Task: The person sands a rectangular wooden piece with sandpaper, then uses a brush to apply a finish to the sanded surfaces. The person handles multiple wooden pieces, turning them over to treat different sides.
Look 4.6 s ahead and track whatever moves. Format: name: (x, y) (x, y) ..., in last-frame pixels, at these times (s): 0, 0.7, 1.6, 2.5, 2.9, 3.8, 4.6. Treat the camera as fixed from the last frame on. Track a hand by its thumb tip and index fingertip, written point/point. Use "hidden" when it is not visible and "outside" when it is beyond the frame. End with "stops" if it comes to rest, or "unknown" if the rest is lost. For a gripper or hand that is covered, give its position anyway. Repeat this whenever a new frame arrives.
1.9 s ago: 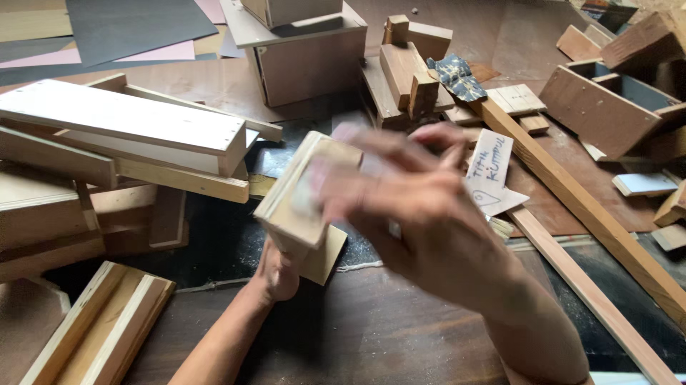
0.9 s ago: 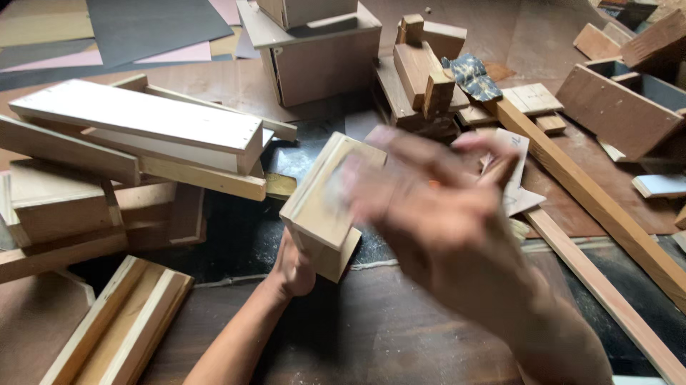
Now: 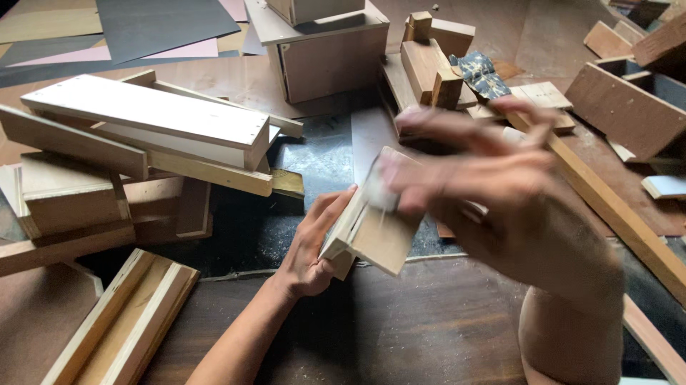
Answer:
small plywood piece with end caps: (373, 219) (364, 214) (345, 204) (358, 196) (368, 195) (362, 219) (336, 221)
folded sandpaper piece: (381, 184) (380, 196) (362, 173) (354, 229) (357, 235) (398, 175) (379, 154)
left hand: (333, 265)/(350, 188) (328, 261)/(349, 190) (322, 257)/(346, 201) (325, 261)/(353, 202) (332, 254)/(359, 189) (338, 257)/(361, 196) (325, 248)/(341, 202)
right hand: (410, 206)/(396, 204) (409, 216)/(401, 210) (396, 210)/(374, 190) (384, 243)/(364, 237) (403, 263)/(377, 243) (422, 208)/(405, 198) (391, 201)/(376, 188)

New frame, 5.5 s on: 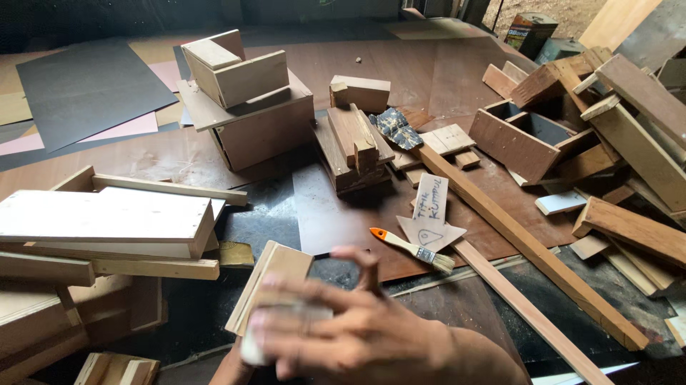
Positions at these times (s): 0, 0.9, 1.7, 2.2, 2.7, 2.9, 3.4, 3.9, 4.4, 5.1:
small plywood piece with end caps: (270, 289) (272, 299) (272, 303) (269, 304) (308, 302) (286, 330) (296, 303) (276, 289) (278, 292) (285, 296)
folded sandpaper piece: (263, 337) (274, 313) (280, 269) (268, 301) (281, 358) (286, 295) (272, 373) (283, 344) (280, 329) (276, 310)
left hand: (263, 320)/(283, 282) (262, 321)/(281, 283) (255, 314)/(273, 287) (262, 309)/(285, 273) (300, 318)/(300, 275) (302, 335)/(302, 280) (271, 299)/(290, 270) (270, 334)/(294, 297) (267, 332)/(292, 298) (275, 336)/(301, 293)
right hand: (288, 345)/(266, 335) (294, 318)/(273, 312) (297, 292)/(285, 287) (297, 318)/(280, 308) (308, 350)/(291, 355) (316, 311)/(297, 314) outside (316, 345)/(292, 335) (301, 287)/(287, 280) (310, 315)/(288, 303)

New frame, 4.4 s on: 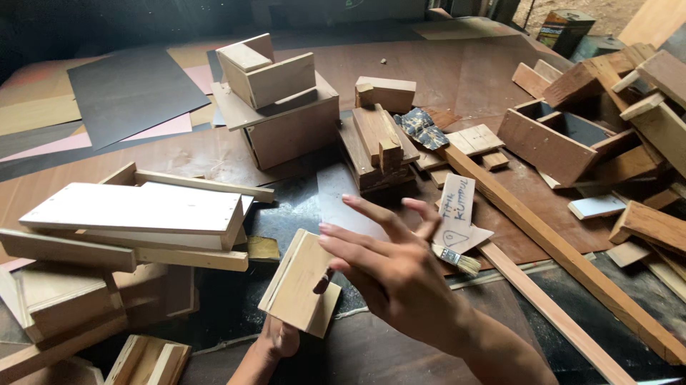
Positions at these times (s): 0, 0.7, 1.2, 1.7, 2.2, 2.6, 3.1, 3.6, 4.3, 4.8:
small plywood piece with end caps: (300, 284) (308, 288) (310, 296) (313, 283) (318, 279) (314, 279) (314, 292) (317, 287) (315, 289) (306, 295)
folded sandpaper piece: (310, 311) (306, 292) (301, 275) (295, 305) (299, 314) (299, 318) (304, 299) (325, 235) (302, 300) (297, 286)
left hand: (290, 322)/(313, 291) (298, 325)/(322, 285) (296, 325)/(317, 271) (298, 324)/(326, 278) (298, 328)/(309, 267) (304, 321)/(315, 267) (299, 326)/(317, 276) (295, 326)/(315, 271) (299, 326)/(325, 283) (289, 333)/(267, 257)
right hand: (330, 271)/(316, 265) (339, 298)/(317, 287) (322, 305)/(308, 290) (318, 315)/(303, 309) (328, 331)/(309, 323) (327, 330)/(312, 321) (330, 296)/(311, 291) (341, 263)/(329, 261) (323, 311)/(309, 310) (319, 319)/(302, 307)

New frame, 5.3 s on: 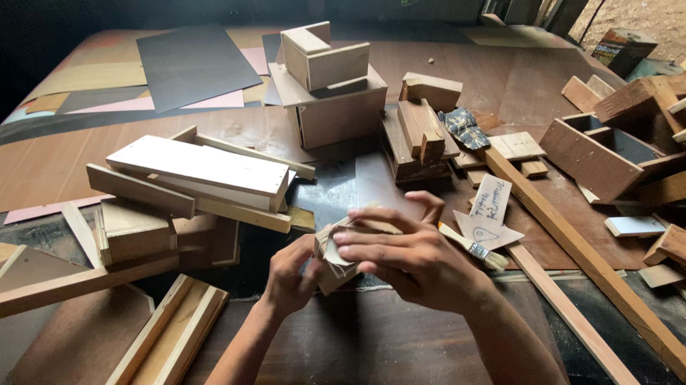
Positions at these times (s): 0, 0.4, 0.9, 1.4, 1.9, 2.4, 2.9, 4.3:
small plywood piece with end caps: (339, 260) (339, 234) (360, 250) (363, 242) (342, 205) (336, 223) (344, 208) (357, 200)
folded sandpaper piece: (337, 246) (390, 186) (400, 237) (408, 236) (424, 226) (425, 225) (418, 231) (350, 210)
left hand: (326, 259)/(329, 244) (324, 228)/(327, 216) (344, 231)/(336, 207) (359, 308)/(368, 296) (318, 216)/(334, 220) (261, 228)/(306, 226) (361, 232)/(347, 197) (362, 226)/(361, 148)
right hand: (360, 262)/(344, 251) (403, 203)/(398, 193) (409, 250)/(403, 241) (413, 248)/(408, 239) (433, 240)/(425, 226) (433, 239)/(427, 225) (427, 245)/(419, 232) (372, 216)/(359, 211)

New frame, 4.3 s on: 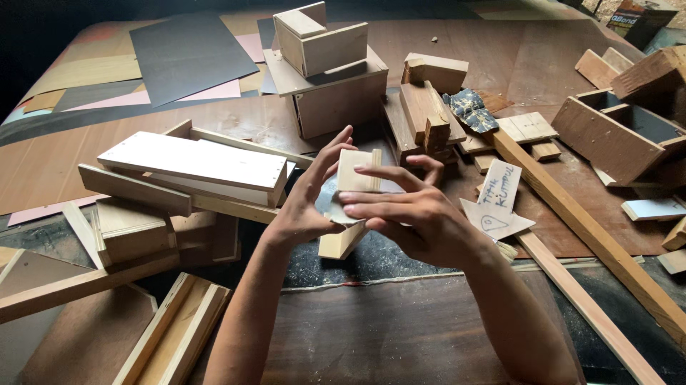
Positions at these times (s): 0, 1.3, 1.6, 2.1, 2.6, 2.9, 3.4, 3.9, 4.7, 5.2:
small plywood piece with end caps: (352, 198) (331, 197) (330, 197) (345, 207) (355, 192) (350, 195) (346, 210) (348, 200) (347, 219) (359, 207)
folded sandpaper piece: (343, 210) (304, 197) (303, 187) (337, 158) (320, 211) (322, 215) (343, 164) (329, 221) (347, 202) (352, 247)
left hand: (357, 226)/(353, 141) (322, 218)/(321, 141) (324, 217)/(323, 140) (341, 240)/(343, 144) (337, 247)/(349, 156) (337, 247)/(349, 157) (341, 244)/(347, 156) (330, 257)/(347, 157) (332, 270)/(357, 165) (341, 263)/(356, 163)
right hand: (367, 215)/(353, 210) (353, 226)/(317, 194) (342, 238)/(312, 192) (373, 218)/(336, 184) (368, 246)/(326, 215) (374, 255)/(327, 217) (370, 239)/(346, 185) (377, 279)/(337, 220) (347, 291)/(342, 200) (355, 321)/(351, 216)

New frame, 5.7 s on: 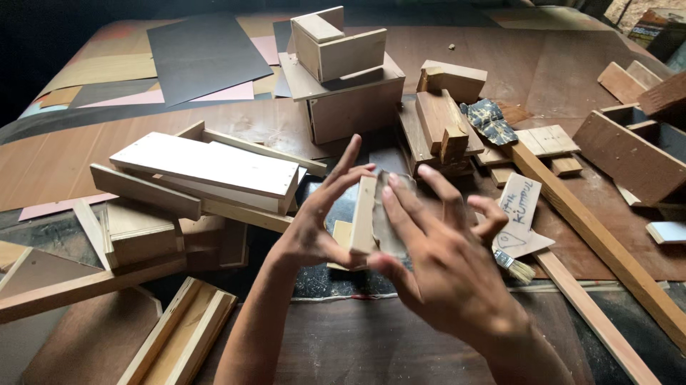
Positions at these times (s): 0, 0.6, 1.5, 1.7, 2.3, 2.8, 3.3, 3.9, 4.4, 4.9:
small plywood piece with end caps: (362, 219) (364, 208) (377, 213) stops
folded sandpaper piece: (390, 212) (404, 209) (404, 209) (404, 209) (404, 209) (404, 209) (404, 209) (404, 209) (404, 209) hidden
orange-tipped paintbrush: (502, 258) (473, 235) (486, 143) (471, 184) (455, 163) (445, 188) (456, 191) (450, 195) (451, 177) (459, 200)
left hand: (365, 271)/(370, 172) (368, 242)/(358, 157) (380, 256)/(372, 164) (379, 254)/(372, 165) (377, 254)/(372, 164) (375, 259)/(371, 165) stops
right hand: (385, 263)/(395, 203) (445, 220)/(467, 219) (542, 137)/(532, 138) (538, 152)/(518, 149) (501, 154)/(496, 155) (509, 167)/(494, 160) (520, 167)/(507, 163) (511, 176)/(506, 161) (504, 182)/(496, 171) (524, 191)/(513, 179)

